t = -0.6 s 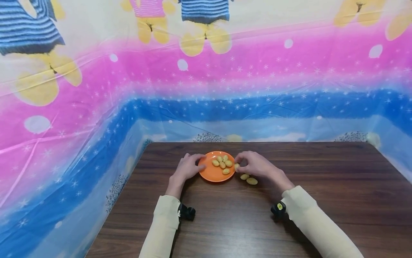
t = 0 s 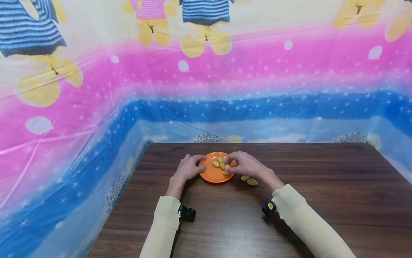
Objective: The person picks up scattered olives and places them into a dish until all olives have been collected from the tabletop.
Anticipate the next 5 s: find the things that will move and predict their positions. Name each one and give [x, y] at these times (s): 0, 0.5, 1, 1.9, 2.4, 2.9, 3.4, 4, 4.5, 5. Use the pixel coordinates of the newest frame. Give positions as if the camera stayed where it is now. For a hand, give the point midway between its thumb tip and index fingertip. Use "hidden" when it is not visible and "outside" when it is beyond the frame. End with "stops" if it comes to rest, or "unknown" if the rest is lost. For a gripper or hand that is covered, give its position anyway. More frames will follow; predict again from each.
yellow-green olive: [227, 168] [218, 171] [217, 174] stops
yellow-green olive: hidden hidden hidden hidden hidden hidden [247, 172] [248, 172] [240, 167] [230, 166]
right hand: [220, 166] [212, 170] [210, 172] [217, 167] [226, 166] [236, 167] [241, 168] [241, 169] [234, 165] [225, 163]

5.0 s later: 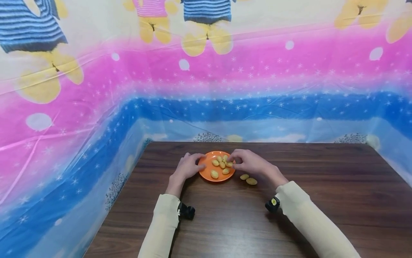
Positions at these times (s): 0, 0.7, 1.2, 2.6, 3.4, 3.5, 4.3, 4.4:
yellow-green olive: [230, 165] [219, 165] stops
right hand: [225, 162] [214, 164] [211, 166] [229, 165] [236, 173] [237, 174] [235, 170] [232, 169]

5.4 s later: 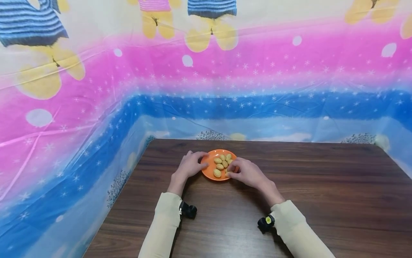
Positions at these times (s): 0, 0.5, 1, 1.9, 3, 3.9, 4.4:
yellow-green olive: [255, 181] [255, 181] [255, 181] [253, 179] [237, 172] [222, 162] [215, 161]
right hand: [222, 171] [232, 168] [239, 174] [243, 178] [230, 171] [215, 161] [208, 161]

